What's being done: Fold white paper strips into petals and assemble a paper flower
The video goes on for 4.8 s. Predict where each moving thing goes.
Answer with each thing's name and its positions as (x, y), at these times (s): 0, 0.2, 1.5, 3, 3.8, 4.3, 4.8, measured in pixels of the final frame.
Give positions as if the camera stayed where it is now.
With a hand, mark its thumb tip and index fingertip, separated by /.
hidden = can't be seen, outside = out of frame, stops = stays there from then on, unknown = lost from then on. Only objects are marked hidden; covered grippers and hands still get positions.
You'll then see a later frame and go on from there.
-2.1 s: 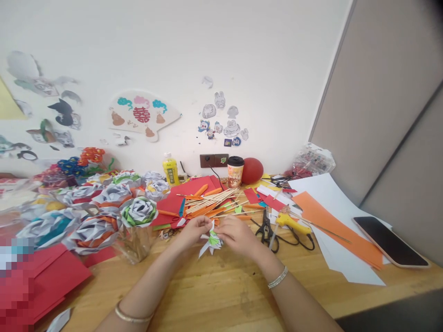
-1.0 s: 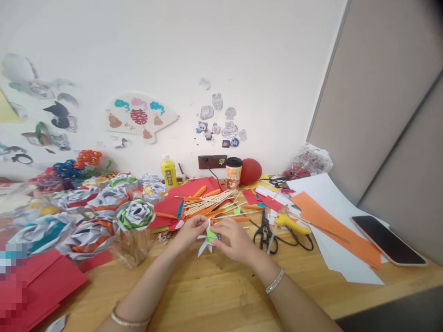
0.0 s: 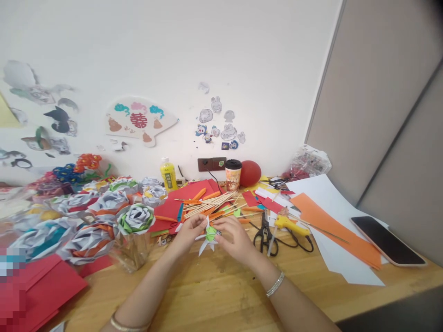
small green and white paper flower: (210, 236) (210, 237) (217, 250) (214, 231) (216, 235) stops
left hand: (212, 221)/(208, 224) (212, 221)/(208, 226) (220, 235)/(217, 238) (213, 225)/(214, 226) stops
right hand: (216, 237)/(212, 230) (216, 239)/(212, 234) (217, 233)/(217, 236) (219, 229)/(212, 225) (220, 229)/(213, 223) stops

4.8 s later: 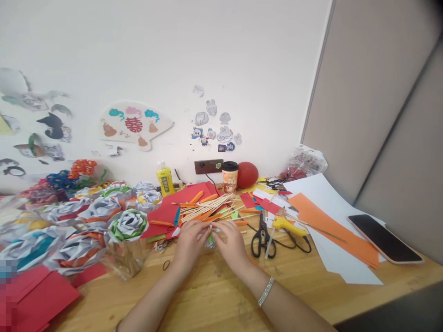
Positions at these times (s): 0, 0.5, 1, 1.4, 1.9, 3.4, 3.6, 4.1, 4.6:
small green and white paper flower: (210, 240) (211, 236) (209, 241) (208, 248) (211, 241) (202, 227) (207, 223) (211, 228) (210, 229)
left hand: (210, 229)/(210, 226) (209, 230)/(210, 226) (211, 230)/(213, 227) (211, 232)/(213, 229) (211, 231)/(211, 229) (203, 231)/(199, 226) (207, 227)/(200, 226) (204, 222)/(205, 218) (205, 226)/(209, 219)
right hand: (216, 233)/(210, 225) (216, 233)/(211, 228) (216, 232)/(212, 232) (214, 235)/(212, 233) (216, 232)/(211, 230) (218, 230)/(218, 230) (215, 230)/(214, 229) (222, 222)/(217, 223) (216, 231)/(214, 225)

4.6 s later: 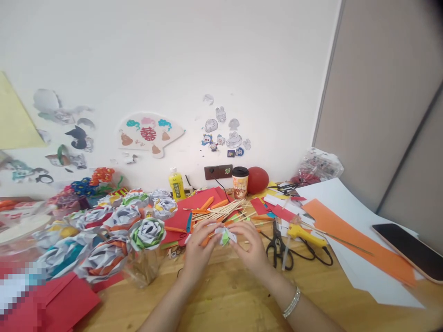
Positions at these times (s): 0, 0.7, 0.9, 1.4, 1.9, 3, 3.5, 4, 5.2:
small green and white paper flower: (225, 237) (231, 236) (233, 236) (236, 234) (225, 227) (223, 237) (231, 245) (231, 252) (232, 255)
left hand: (220, 233)/(223, 226) (222, 237)/(221, 224) (226, 243)/(224, 223) (226, 240)/(223, 223) (217, 231)/(218, 234) (221, 236)/(223, 236) (227, 239)/(227, 240) (231, 242)/(229, 242) (232, 244)/(228, 240)
right hand: (231, 239)/(228, 232) (238, 228)/(233, 226) (236, 231)/(231, 230) (235, 231)/(230, 232) (234, 232)/(231, 237) (233, 231)/(234, 233) (236, 230)/(234, 229) (230, 238)/(230, 235) (229, 240)/(231, 238)

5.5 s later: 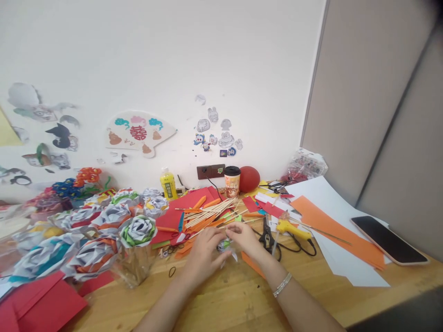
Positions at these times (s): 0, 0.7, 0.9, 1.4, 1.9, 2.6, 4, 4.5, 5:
small green and white paper flower: (225, 245) (229, 252) (228, 253) (226, 251) (211, 235) (215, 236) (207, 230) (214, 234) (212, 235)
left hand: (228, 251)/(229, 239) (230, 258)/(234, 247) (230, 256)/(231, 248) (224, 254)/(229, 251) (218, 235)/(214, 232) (219, 236)/(217, 231) (213, 228)/(208, 229) (216, 238)/(213, 223) (215, 234)/(215, 229)
right hand: (224, 232)/(227, 232) (227, 235)/(230, 237) (226, 236)/(230, 238) (224, 233)/(228, 236) (222, 233)/(223, 233) (224, 241)/(222, 232) (218, 234)/(215, 232) (219, 237)/(216, 230) (219, 240)/(213, 234)

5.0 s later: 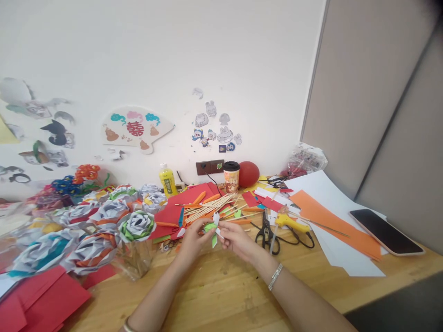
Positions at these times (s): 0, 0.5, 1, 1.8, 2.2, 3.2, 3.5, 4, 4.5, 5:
small green and white paper flower: (212, 229) (215, 225) (213, 228) (217, 235) (209, 228) (215, 227) (212, 227) (217, 236) (218, 237) (219, 239)
left hand: (215, 228)/(215, 223) (216, 229)/(215, 218) (216, 233)/(219, 220) (216, 236)/(222, 232) (213, 226)/(212, 222) (210, 222)/(211, 219) (207, 219)/(207, 219) (217, 232)/(219, 227) (217, 231)/(218, 226) (218, 232)/(218, 231)
right hand: (219, 234)/(213, 228) (225, 222)/(220, 219) (220, 236)/(218, 229) (221, 242)/(219, 237) (215, 238)/(217, 221) (223, 230)/(220, 232) (218, 235)/(218, 233) (223, 227)/(219, 224) (222, 230)/(216, 225) (221, 229)/(220, 229)

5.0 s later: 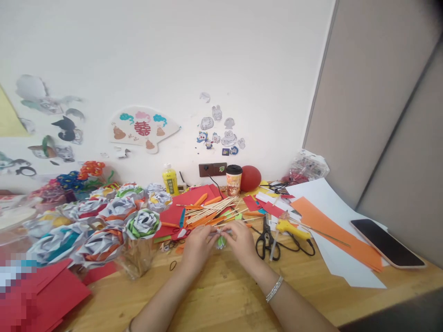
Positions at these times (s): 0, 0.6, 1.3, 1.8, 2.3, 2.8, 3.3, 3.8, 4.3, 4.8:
small green and white paper flower: (220, 242) (220, 238) (222, 256) (221, 254) (221, 256) (216, 253) (213, 251) (212, 247) (216, 239) (224, 240)
left hand: (219, 234)/(219, 233) (218, 233)/(219, 231) (223, 243)/(217, 242) (221, 243)/(217, 242) (218, 248)/(220, 246) (221, 236)/(216, 243) (216, 235)/(212, 239) (214, 229)/(209, 235) (213, 224)/(215, 230) (220, 235)/(221, 232)
right hand: (222, 231)/(221, 232) (223, 232)/(220, 231) (219, 240)/(221, 239) (221, 240)/(223, 241) (222, 246)/(222, 245) (219, 243)/(215, 244) (216, 244)/(209, 247) (217, 244)/(208, 242) (222, 229)/(221, 230) (224, 232)/(223, 230)

